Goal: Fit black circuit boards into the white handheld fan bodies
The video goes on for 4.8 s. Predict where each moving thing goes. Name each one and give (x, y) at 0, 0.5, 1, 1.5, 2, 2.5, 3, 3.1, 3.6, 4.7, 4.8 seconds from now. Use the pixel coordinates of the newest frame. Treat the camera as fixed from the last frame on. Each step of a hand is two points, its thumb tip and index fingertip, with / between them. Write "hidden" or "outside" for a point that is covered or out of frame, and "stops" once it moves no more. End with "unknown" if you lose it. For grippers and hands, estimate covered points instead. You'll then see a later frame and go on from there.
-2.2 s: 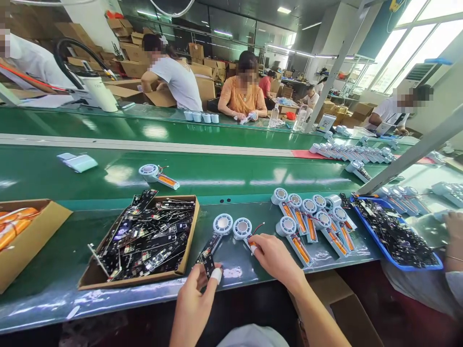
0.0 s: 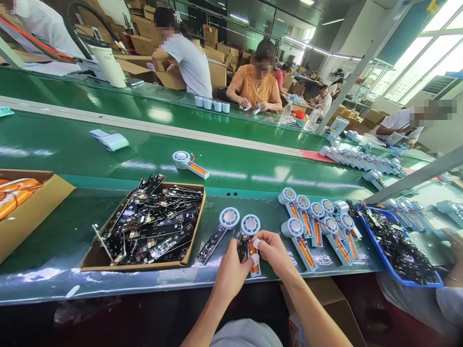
black circuit board: (242, 249) (244, 249) (242, 249) (243, 246) (241, 249) (246, 250) (246, 250) (246, 250) (245, 254) (227, 250) (227, 251)
white fan body with orange battery: (252, 242) (253, 242) (252, 243) (253, 243) (254, 244) (253, 246) (257, 245) (257, 245) (256, 247) (249, 250) (248, 251)
left hand: (252, 256)/(245, 249) (251, 255)/(246, 251) (250, 252)/(247, 250) (255, 250)/(252, 246) (249, 250)/(249, 249) (255, 253)/(250, 248) (257, 251)/(253, 253) (257, 251)/(253, 253) (254, 253)/(257, 245) (244, 244)/(243, 249) (242, 246)/(241, 247)
right hand: (255, 244)/(253, 247) (258, 249)/(252, 247) (256, 244)/(252, 249) (255, 245)/(252, 248) (255, 253)/(257, 254) (256, 247)/(259, 250) (261, 252)/(261, 257) (258, 251)/(261, 257) (258, 247)/(260, 255) (249, 254)/(239, 246) (248, 253)/(239, 248)

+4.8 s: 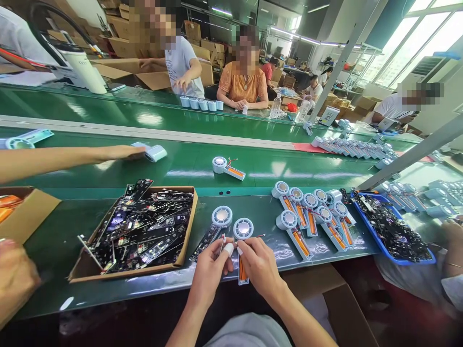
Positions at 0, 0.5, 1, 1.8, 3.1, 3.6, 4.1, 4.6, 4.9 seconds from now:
black circuit board: (221, 248) (221, 255) (219, 258) (221, 259) (219, 258) (219, 256) (220, 262) (216, 261) (220, 256)
left hand: (235, 242)/(236, 243) (230, 250)/(227, 247) (225, 255)/(227, 251) (225, 256)/(232, 253) (220, 261)/(225, 253) (221, 257)/(223, 250) (220, 264)/(227, 252) (220, 260)/(228, 253) (217, 255)/(222, 248)
right hand: (243, 248)/(234, 244) (245, 245)/(236, 247) (241, 248)/(233, 251) (241, 247)/(233, 247) (232, 247)/(227, 248) (238, 247)/(229, 246) (236, 250)/(234, 258) (234, 248)/(226, 250) (239, 254)/(226, 248)

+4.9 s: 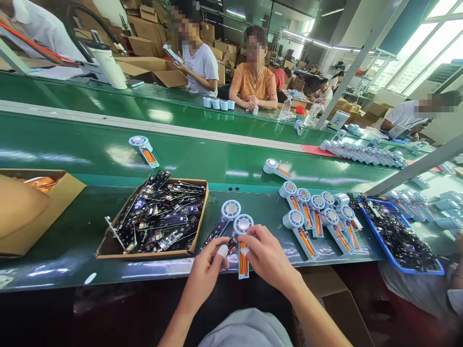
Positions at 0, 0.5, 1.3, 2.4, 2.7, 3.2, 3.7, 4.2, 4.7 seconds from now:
black circuit board: (228, 248) (228, 252) (227, 255) (226, 257) (222, 263) (227, 266) (221, 271) (223, 267) (216, 264)
white fan body with orange battery: (243, 243) (238, 250) (238, 250) (239, 251) (238, 251) (237, 248) (238, 251) stops
left hand: (225, 246)/(229, 240) (221, 258)/(233, 239) (221, 264)/(236, 244) (222, 264)/(227, 246) (224, 262)/(228, 255) (226, 268)/(232, 255) (225, 265)/(231, 256) (226, 265)/(233, 253) (225, 259)/(233, 255)
right hand: (246, 247)/(234, 240) (243, 241)/(238, 243) (235, 250)/(230, 254) (240, 247)/(231, 249) (241, 249)/(236, 256) (239, 252)/(236, 261) (240, 251)/(240, 258) (240, 251)/(237, 256) (239, 247)/(229, 249)

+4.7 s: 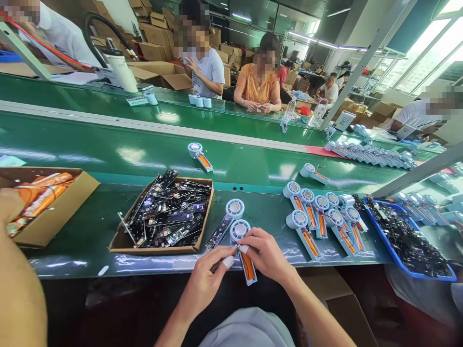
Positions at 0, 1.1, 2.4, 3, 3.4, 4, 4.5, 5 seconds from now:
black circuit board: (221, 262) (260, 250) (261, 249) (269, 256) (263, 255) (261, 249) (268, 229) (256, 217)
white fan body with orange battery: (244, 250) (236, 233) (248, 231) (253, 237) (254, 238) (254, 225) (265, 220) (253, 209)
white fan body with black board: (226, 223) (226, 223) (226, 223) (226, 223) (226, 223) (226, 223) (232, 218) (236, 214)
left hand: (230, 257)/(238, 254) (238, 247)/(236, 233) (237, 240)/(241, 230) (240, 237)/(240, 230) (248, 235)/(249, 238) (243, 235)/(241, 224) (230, 232)/(230, 224) (237, 228)/(242, 226)
right hand: (244, 246)/(234, 247) (258, 249)/(259, 235) (250, 252)/(249, 252) (258, 261)/(256, 241) (262, 265)/(257, 245) (251, 255)/(247, 228) (267, 246)/(261, 222) (245, 232)/(245, 216)

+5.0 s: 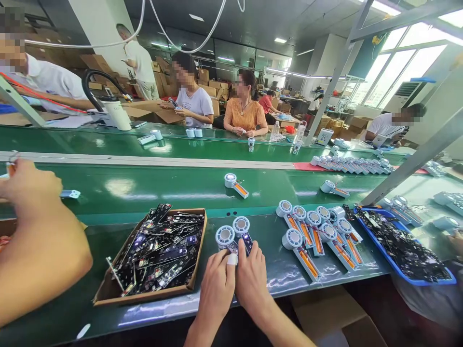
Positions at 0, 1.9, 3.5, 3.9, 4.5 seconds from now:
black circuit board: (247, 243) (301, 193) stops
white fan body with orange battery: (244, 235) (307, 188) stops
white fan body with black board: (229, 242) (302, 190) stops
white fan body with orange battery: (333, 189) (255, 240) hidden (259, 243) (258, 257)
white fan body with orange battery: (300, 252) hidden hidden (271, 231) (272, 233)
left hand: (232, 256)/(237, 253) (254, 242)/(244, 219) (180, 231)/(183, 225) (170, 226)/(180, 226) (244, 271)/(232, 273)

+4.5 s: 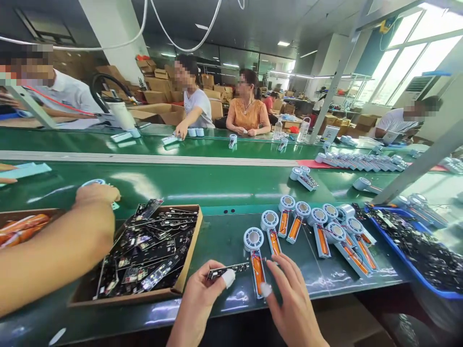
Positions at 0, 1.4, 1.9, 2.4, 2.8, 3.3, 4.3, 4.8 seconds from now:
white fan body with orange battery: (255, 258) (257, 263) (255, 263) (254, 272) (251, 273) (252, 272) (247, 269) (247, 271)
black circuit board: (226, 271) (229, 279) (228, 266) (218, 284) (225, 279) (236, 282) (236, 278) (231, 280)
left hand: (237, 274)/(225, 276) (230, 281)/(234, 275) (246, 261)/(247, 265) (237, 275)/(236, 272) (222, 281)/(226, 277) (230, 290)/(240, 295) (237, 279)/(238, 300) (229, 279)/(236, 294)
right hand: (272, 284)/(263, 263) (265, 259)/(259, 261) (281, 261)/(272, 247) (250, 280)/(234, 279) (248, 279)/(238, 283) (251, 279)/(241, 288) (239, 293)/(233, 299) (256, 287)/(244, 286)

